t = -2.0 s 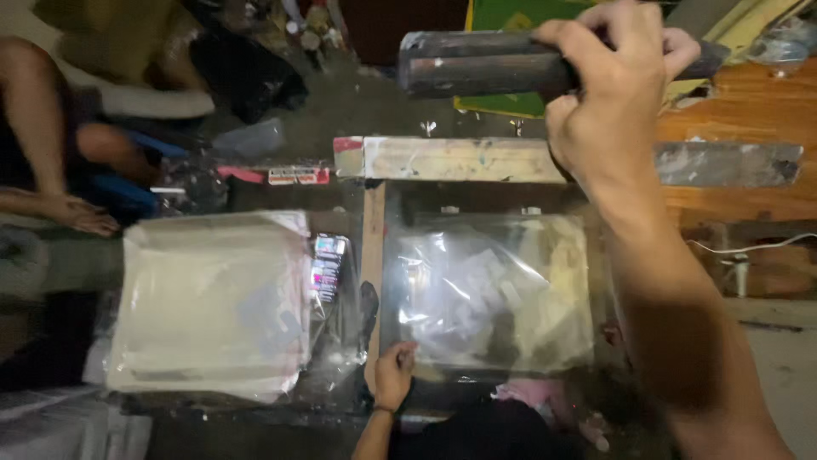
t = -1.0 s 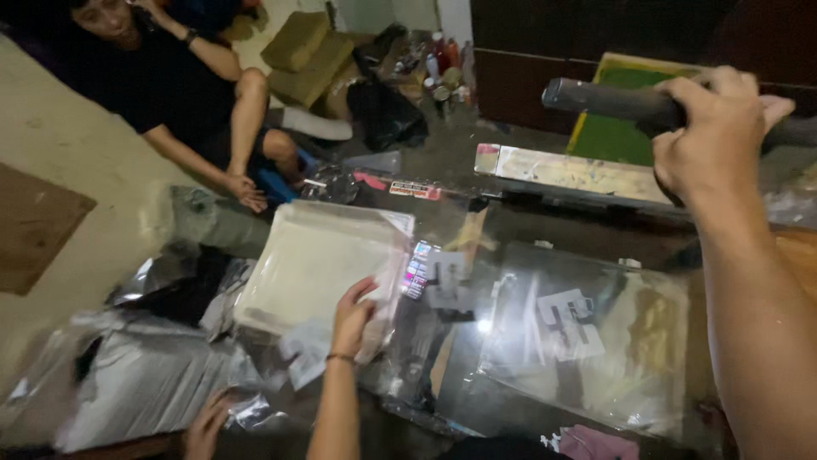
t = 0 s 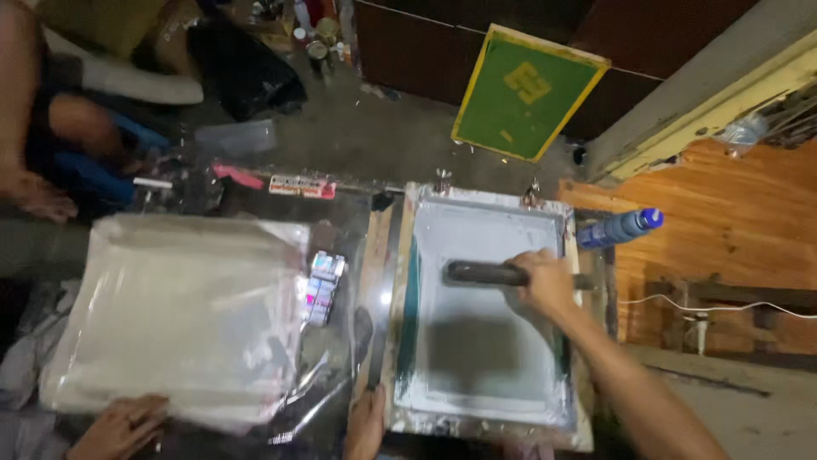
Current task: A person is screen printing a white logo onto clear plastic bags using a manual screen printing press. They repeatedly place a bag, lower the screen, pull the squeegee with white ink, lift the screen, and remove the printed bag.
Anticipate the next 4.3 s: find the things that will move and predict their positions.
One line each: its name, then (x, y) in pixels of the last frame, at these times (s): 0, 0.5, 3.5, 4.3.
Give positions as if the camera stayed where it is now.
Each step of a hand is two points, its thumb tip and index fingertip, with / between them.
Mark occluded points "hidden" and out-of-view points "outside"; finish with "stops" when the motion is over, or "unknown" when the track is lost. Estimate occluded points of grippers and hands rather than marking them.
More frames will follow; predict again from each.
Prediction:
dark squeegee: (517, 276) (493, 330) (590, 267) (496, 271)
wooden-framed printing screen: (488, 310) (482, 306) (497, 286) (485, 293)
clear plastic bag: hidden hidden (222, 337) (241, 317)
left hand: (378, 386)/(386, 403) (377, 386)/(385, 401) (185, 413)/(177, 393) (380, 379)/(383, 400)
right hand: (526, 285)/(507, 263) (493, 334)/(491, 323) (600, 295)/(591, 262) (486, 281)/(492, 277)

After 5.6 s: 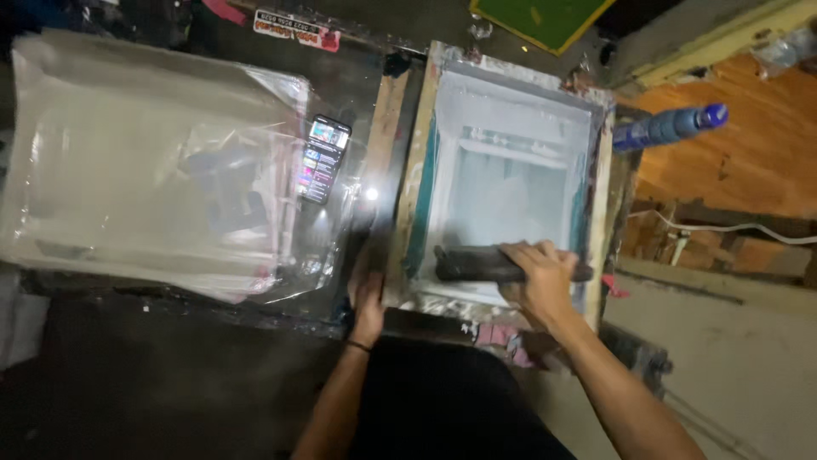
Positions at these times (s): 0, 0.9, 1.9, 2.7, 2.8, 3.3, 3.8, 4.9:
dark squeegee: (513, 266) hidden (781, 40) (534, 150) (528, 131) (487, 284) (516, 153) (815, 71)
wooden-framed printing screen: (506, 194) hidden (568, 106) (486, 203) (492, 196) (492, 196) (492, 196) (579, 115)
clear plastic bag: hidden (584, 196) (263, 224) (296, 112) (296, 112) hidden hidden hidden
left hand: (372, 273)/(383, 271) (445, 241)/(453, 238) (127, 268)/(148, 240) (380, 280)/(381, 292) (378, 278)/(382, 292) (371, 260)/(376, 267) (375, 274)/(380, 285) (432, 242)/(431, 241)

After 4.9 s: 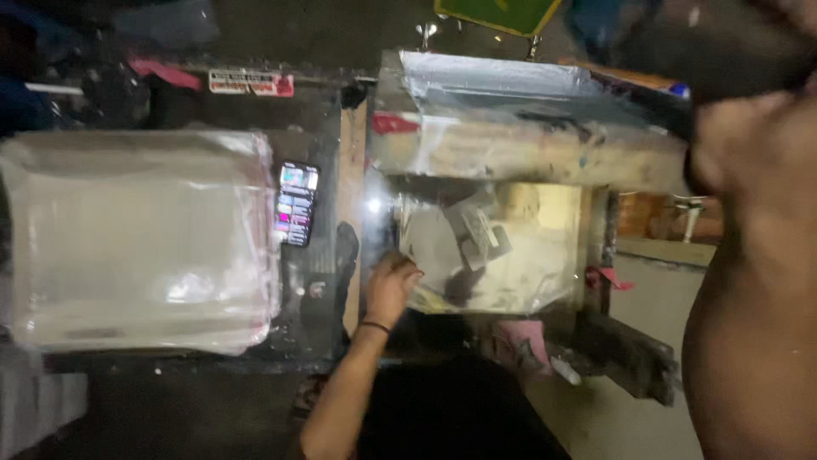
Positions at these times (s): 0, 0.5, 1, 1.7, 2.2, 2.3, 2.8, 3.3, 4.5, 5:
dark squeegee: (753, 74) hidden hidden (534, 200) (484, 209) (482, 278) (481, 246) (485, 252) hidden hidden
wooden-framed printing screen: (543, 128) (554, 106) (564, 85) (484, 229) (474, 203) (474, 203) (474, 203) (474, 203) hidden hidden
clear plastic bag: (485, 243) (489, 233) (310, 257) (204, 273) (204, 273) (204, 273) (204, 273) (204, 273) (204, 273) hidden
clear plastic bag: hidden hidden hidden hidden hidden hidden hidden hidden (504, 232) (245, 278)
left hand: (420, 274)/(419, 273) (443, 257)/(433, 248) (202, 326)/(213, 302) (368, 319)/(366, 330) (368, 308)/(373, 318) (362, 301)/(374, 308) (365, 305)/(369, 324) (365, 307)/(378, 316) (418, 291)/(426, 279) (142, 350)/(148, 328)

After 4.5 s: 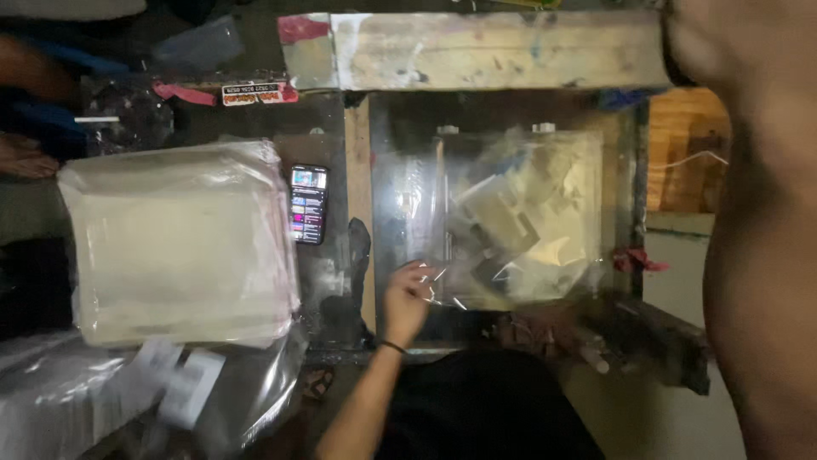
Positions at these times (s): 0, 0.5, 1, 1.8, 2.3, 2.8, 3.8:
dark squeegee: hidden hidden (546, 185) (491, 290) (491, 205) (486, 251) outside
wooden-framed printing screen: hidden hidden (498, 206) (490, 194) (490, 194) (491, 193) (545, 49)
clear plastic bag: (504, 224) (261, 281) (248, 310) hidden hidden hidden hidden
left hand: (420, 288)/(427, 275) (174, 349)/(179, 329) (338, 310)/(349, 324) (367, 298)/(364, 280) (378, 300)/(385, 297) (369, 295)/(386, 297) (455, 255)/(446, 233)

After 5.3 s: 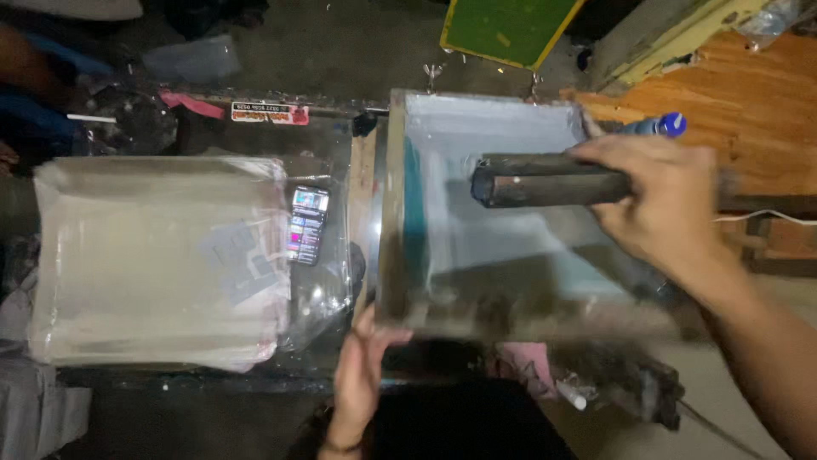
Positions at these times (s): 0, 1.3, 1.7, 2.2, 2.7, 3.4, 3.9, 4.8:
dark squeegee: (594, 181) (497, 250) (512, 160) (518, 148) (511, 115) stops
wooden-framed printing screen: (517, 217) (473, 231) (473, 231) (473, 231) (516, 206) (542, 188) (535, 194) (471, 231)
clear plastic bag: hidden hidden hidden hidden (491, 310) (497, 303) (308, 312) hidden
left hand: (368, 336)/(390, 322) (379, 316)/(380, 333) (379, 318)/(375, 336) (375, 327)/(372, 332) (427, 296)/(417, 286) (413, 304)/(416, 290) (184, 350)/(156, 321) (386, 318)/(374, 329)
right hand: (596, 185)/(574, 158) (482, 261)/(485, 246) (499, 174)/(509, 162) (517, 172)/(534, 143) (613, 230)/(622, 225) (649, 172)/(661, 159) (588, 263)/(614, 225) (527, 391)/(536, 379)

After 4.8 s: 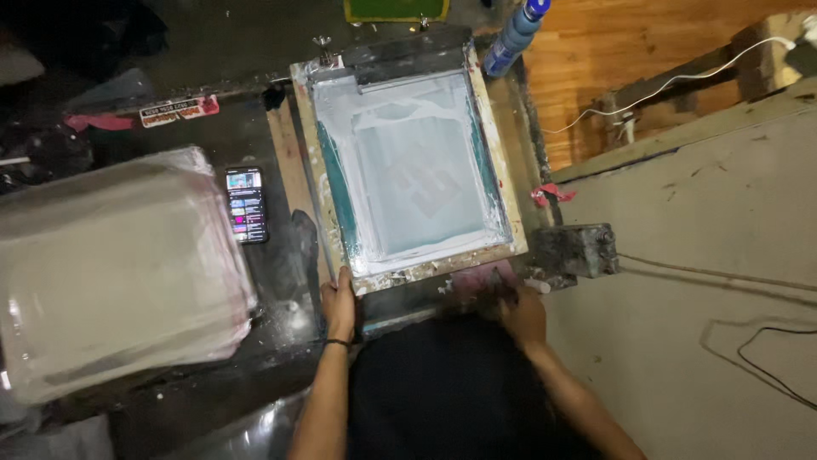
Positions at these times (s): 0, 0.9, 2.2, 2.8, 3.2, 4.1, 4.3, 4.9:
bunch of clear plastic bags: (121, 275) (121, 275) (121, 275) (118, 275) (123, 275) (91, 292) (105, 309) (105, 318)
left hand: (347, 266)/(342, 284) (356, 284)/(352, 281) (86, 323)/(49, 317) (21, 299)/(2, 307) (29, 291)/(15, 300) outside outside (91, 420)/(85, 398)
right hand: (497, 297)/(503, 284) (464, 276)/(472, 278) (225, 281)/(247, 277) (220, 270)/(238, 254) (214, 266)/(237, 252) (227, 265)/(237, 266) (230, 285)/(258, 266) (193, 271)/(198, 237)

